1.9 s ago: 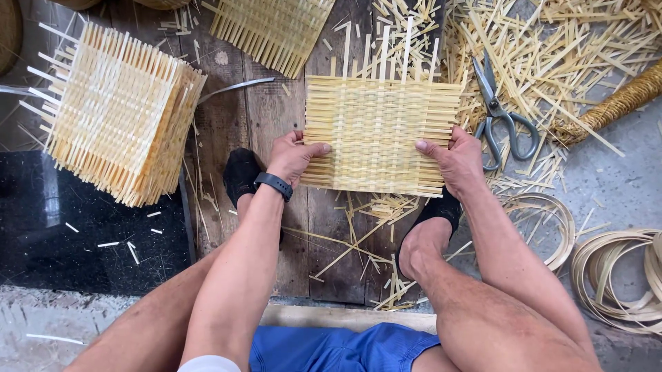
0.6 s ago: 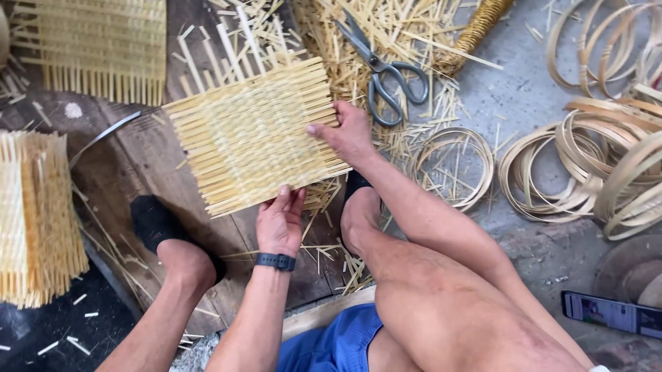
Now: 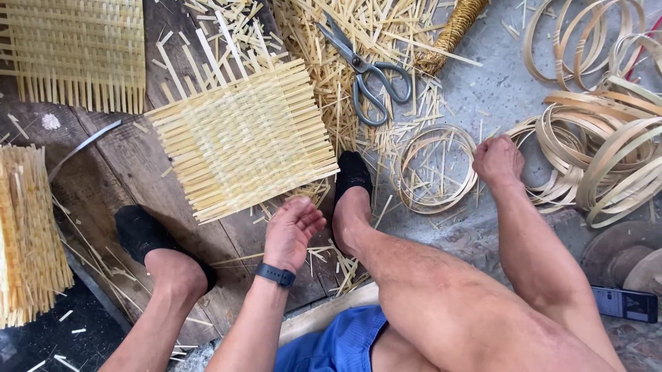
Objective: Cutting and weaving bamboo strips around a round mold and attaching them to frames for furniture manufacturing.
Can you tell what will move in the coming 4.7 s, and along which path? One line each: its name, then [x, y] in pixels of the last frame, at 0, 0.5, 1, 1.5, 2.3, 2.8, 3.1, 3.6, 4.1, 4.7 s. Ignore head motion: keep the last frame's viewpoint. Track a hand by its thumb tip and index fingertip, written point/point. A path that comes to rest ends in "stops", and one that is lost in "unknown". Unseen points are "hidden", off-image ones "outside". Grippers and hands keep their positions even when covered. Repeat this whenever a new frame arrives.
thin bamboo hoop: [439, 167] [358, 77] [286, 136] [265, 147] [236, 141] [248, 146] [250, 147] [252, 146] [255, 148] [257, 141]
left hand: [300, 202]/[298, 200] [309, 112]/[336, 96] [192, 143]/[222, 138] [174, 143]/[188, 168] [180, 158]/[179, 156] [201, 168]/[195, 164] [202, 167]/[194, 163] [205, 167]/[199, 164] [205, 168]/[199, 165] [219, 96]/[222, 90]
right hand: [480, 151]/[483, 150] [371, 145]/[370, 127] [356, 64]/[341, 103] [331, 78]/[330, 120] [280, 112]/[281, 98] [289, 121]/[293, 112] [293, 122]/[294, 115] [293, 121]/[295, 112] [297, 124]/[298, 113] [276, 183]/[279, 197]

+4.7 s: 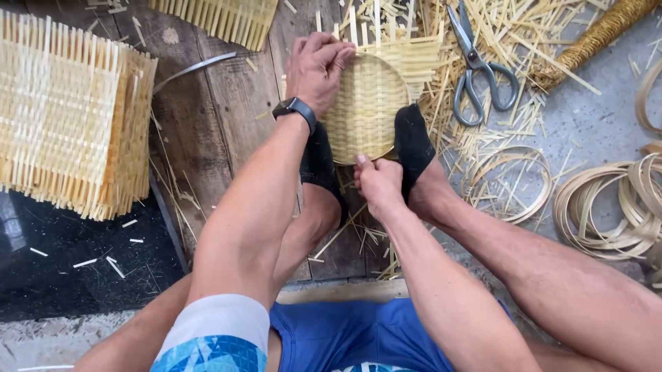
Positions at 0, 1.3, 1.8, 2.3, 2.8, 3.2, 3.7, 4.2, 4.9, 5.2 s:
woven bamboo mat: [362, 103] [354, 119] [372, 72] [358, 108] [367, 111] [362, 110] [370, 118] [366, 117] [370, 107] [369, 109]
thin bamboo hoop: [362, 109] [354, 120] [372, 70] hidden hidden hidden hidden hidden hidden hidden
large metal scissors: [474, 62] [474, 62] [474, 62] [464, 72] [482, 116] [426, 97] [428, 94] [421, 90] [444, 93] [439, 88]
round dark wooden mold: hidden hidden [375, 91] [357, 108] [367, 109] [363, 112] [372, 120] [368, 119] [371, 107] [371, 110]
left hand: [352, 54]/[353, 50] [342, 55]/[342, 66] [372, 87]/[358, 58] [352, 137]/[352, 113] [390, 138]/[394, 73] [395, 133]/[354, 79] [386, 154]/[386, 85] [358, 155]/[399, 104] [394, 133]/[351, 70] [389, 138]/[368, 73]
right hand: [359, 155]/[355, 169] [364, 54]/[362, 60] [569, 95]/[577, 98] [465, 120]/[488, 95] [461, 134]/[483, 137] [420, 121]/[452, 98] [431, 110]/[459, 96] [440, 102]/[460, 98] [463, 104]/[478, 104] [447, 100]/[471, 94]

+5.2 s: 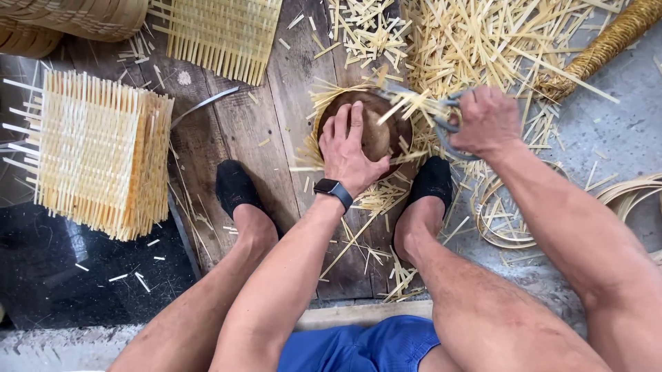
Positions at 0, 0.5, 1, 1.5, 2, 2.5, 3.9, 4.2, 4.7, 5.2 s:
woven bamboo mat: [362, 134] [363, 137] [363, 136] [364, 137] [365, 137] [366, 139] [370, 141] [373, 145] [376, 140] [375, 139]
large metal scissors: [434, 107] [423, 107] [428, 112] [437, 121] [439, 114] [444, 115] [486, 106] [491, 97] stops
round dark wooden mold: [364, 134] [364, 137] [363, 137] [365, 137] [365, 137] [367, 139] [371, 142] [373, 149] [377, 142] [376, 138]
left hand: [384, 159]/[358, 101] [368, 171]/[381, 110] [381, 163]/[367, 102] [398, 153]/[358, 98] [391, 165]/[373, 101] [389, 168]/[377, 102] [365, 103]/[342, 83] [384, 93]/[375, 96] [373, 79]/[366, 78] [332, 128]/[323, 124]
right hand: [447, 117]/[473, 109] [445, 120]/[469, 109] [452, 120]/[470, 109] [448, 138]/[474, 125] [468, 123]/[481, 118] [471, 121]/[489, 124] [474, 132]/[500, 135] [422, 135]/[427, 126] [429, 121]/[429, 118] [415, 142]/[419, 144]

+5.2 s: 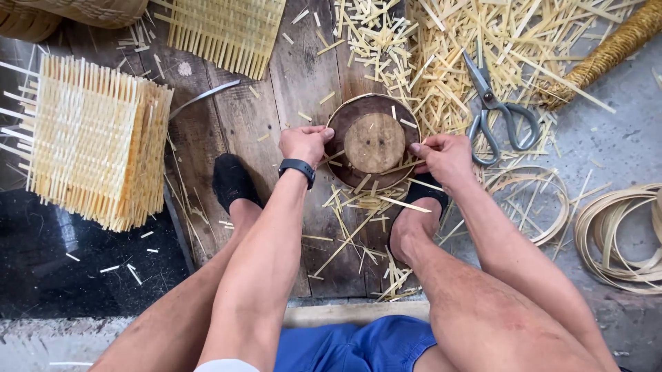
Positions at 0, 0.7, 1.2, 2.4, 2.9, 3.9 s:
woven bamboo mat: [372, 143] [368, 134] [361, 116] hidden hidden hidden
woven bamboo mat: [225, 31] [225, 31] [225, 31] [243, 6] outside [352, 136]
thin bamboo hoop: [372, 143] [368, 134] [362, 116] hidden hidden hidden
round dark wooden mold: [373, 143] [370, 132] [381, 141] [454, 156] [372, 129] hidden
left hand: [330, 131]/[322, 127] [344, 153]/[348, 155] [343, 135]/[342, 113] [292, 49]/[235, 9] [194, 58]/[177, 25] [306, 143]/[297, 135]
right hand: [412, 147]/[416, 149] [398, 162]/[397, 164] [361, 154]/[395, 125] [485, 161]/[453, 148] [398, 136]/[387, 131] [390, 145]/[397, 131]

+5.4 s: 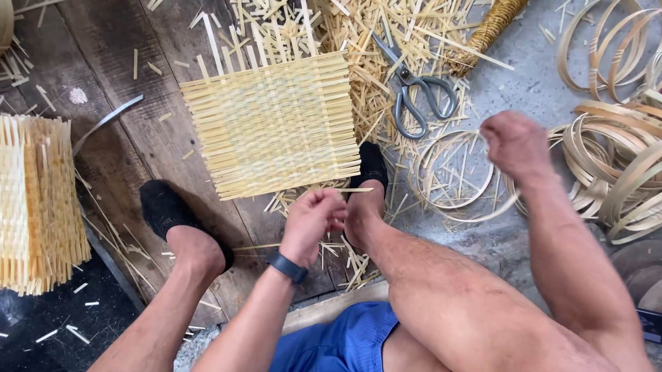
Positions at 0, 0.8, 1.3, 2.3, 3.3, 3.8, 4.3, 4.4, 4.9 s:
thin bamboo hoop: [471, 176] [338, 141] [335, 173] [296, 136] [279, 105] [268, 104] [279, 123] stops
left hand: [335, 197]/[338, 195] [248, 116]/[273, 116] [281, 139]/[274, 168] [206, 102]/[216, 132] [193, 104]/[219, 114] [188, 107]/[189, 103] [228, 135]/[222, 130] stops
right hand: [484, 129]/[483, 130] [423, 124]/[416, 104] [352, 105]/[381, 124] [361, 88]/[368, 122] [341, 89]/[340, 71] [332, 82]/[330, 59] [324, 105]/[323, 94] stops

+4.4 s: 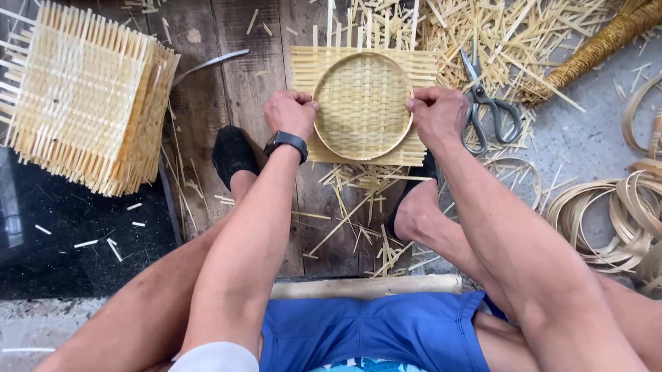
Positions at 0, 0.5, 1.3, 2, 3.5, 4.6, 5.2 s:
large metal scissors: [480, 94] [480, 94] [480, 94] [480, 94] [480, 94] [479, 123] [517, 51]
pile of bamboo offcuts: [499, 41] [499, 41] [499, 41] [499, 41] [499, 41] [499, 41] outside
left hand: [312, 103]/[307, 98] [311, 104]/[306, 99] [312, 118]/[307, 112] [370, 50]/[369, 44] [356, 52]/[354, 64] [400, 131]/[364, 77] [380, 137]/[384, 83]
right hand: [411, 101]/[415, 94] [410, 102]/[414, 93] [408, 111]/[414, 104] [359, 154]/[356, 168] [376, 50]/[374, 54] [481, 154]/[488, 145] [506, 69]/[520, 71]

